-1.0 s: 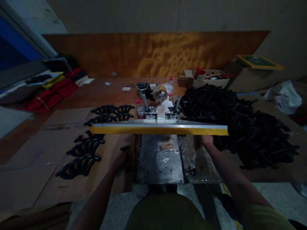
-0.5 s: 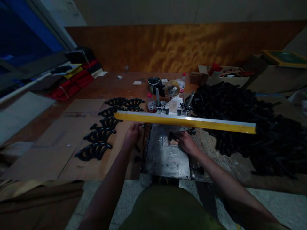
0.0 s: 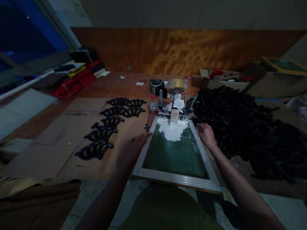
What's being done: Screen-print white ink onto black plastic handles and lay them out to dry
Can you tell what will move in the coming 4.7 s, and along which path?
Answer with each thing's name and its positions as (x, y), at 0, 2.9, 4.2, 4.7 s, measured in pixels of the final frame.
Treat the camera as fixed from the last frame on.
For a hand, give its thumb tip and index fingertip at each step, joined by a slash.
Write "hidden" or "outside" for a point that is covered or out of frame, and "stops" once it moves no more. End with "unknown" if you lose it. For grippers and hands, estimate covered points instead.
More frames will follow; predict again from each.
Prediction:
aluminium screen-printing frame with green mesh: (174, 149) (180, 118) (176, 146) (172, 152)
small wooden squeegee: (175, 116) (175, 116) (175, 116) (171, 133)
right hand: (194, 126)/(191, 120) (202, 139)/(201, 135) unknown

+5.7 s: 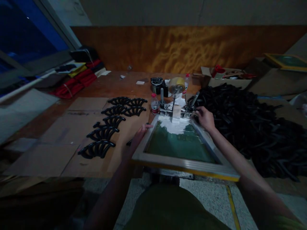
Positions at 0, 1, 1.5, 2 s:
aluminium screen-printing frame with green mesh: (178, 142) (181, 121) (184, 117) (174, 149)
black plastic handle: hidden (196, 132) (175, 136) hidden
right hand: (196, 113)/(195, 109) (198, 130)/(195, 127) (180, 140)/(176, 138) (196, 127)/(193, 123)

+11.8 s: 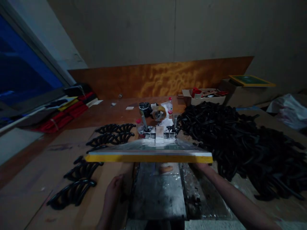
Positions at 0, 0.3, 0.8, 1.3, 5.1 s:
aluminium screen-printing frame with green mesh: (153, 151) (153, 151) (157, 149) (151, 182) (156, 181)
black plastic handle: hidden (191, 160) (157, 164) hidden hidden
left hand: (125, 174)/(125, 178) (121, 177)/(121, 181) (126, 153)/(127, 156) (123, 158)/(134, 160) (127, 166)/(133, 163)
right hand: (190, 158)/(189, 153) (194, 155)/(194, 150) (164, 168)/(159, 160) unknown

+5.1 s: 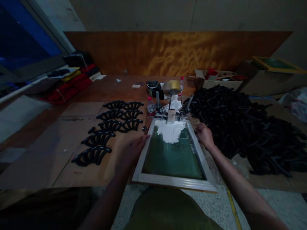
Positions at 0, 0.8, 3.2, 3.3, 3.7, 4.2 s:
aluminium screen-printing frame with green mesh: (172, 151) (170, 153) (181, 119) (181, 119) (182, 119) (175, 149)
small wooden squeegee: (171, 116) (169, 137) (174, 108) stops
black plastic handle: hidden hidden (178, 137) (175, 138) (169, 140) hidden
left hand: (144, 137)/(148, 135) (150, 146)/(149, 141) (136, 132)/(136, 138) (140, 125)/(141, 130) (142, 114)/(148, 123) (141, 136)/(147, 137)
right hand: (193, 130)/(189, 125) (176, 141)/(171, 140) (185, 133)/(184, 135) (180, 134)/(180, 136) (169, 143)/(167, 134) unknown

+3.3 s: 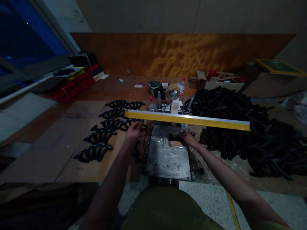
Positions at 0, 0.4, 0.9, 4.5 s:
aluminium screen-printing frame with green mesh: (181, 119) (182, 119) (176, 149) (171, 150)
left hand: (142, 123)/(142, 128) (144, 113)/(149, 121) (142, 134)/(148, 135) (145, 139)/(149, 139)
right hand: (180, 134)/(181, 136) (170, 142)/(167, 134) unknown

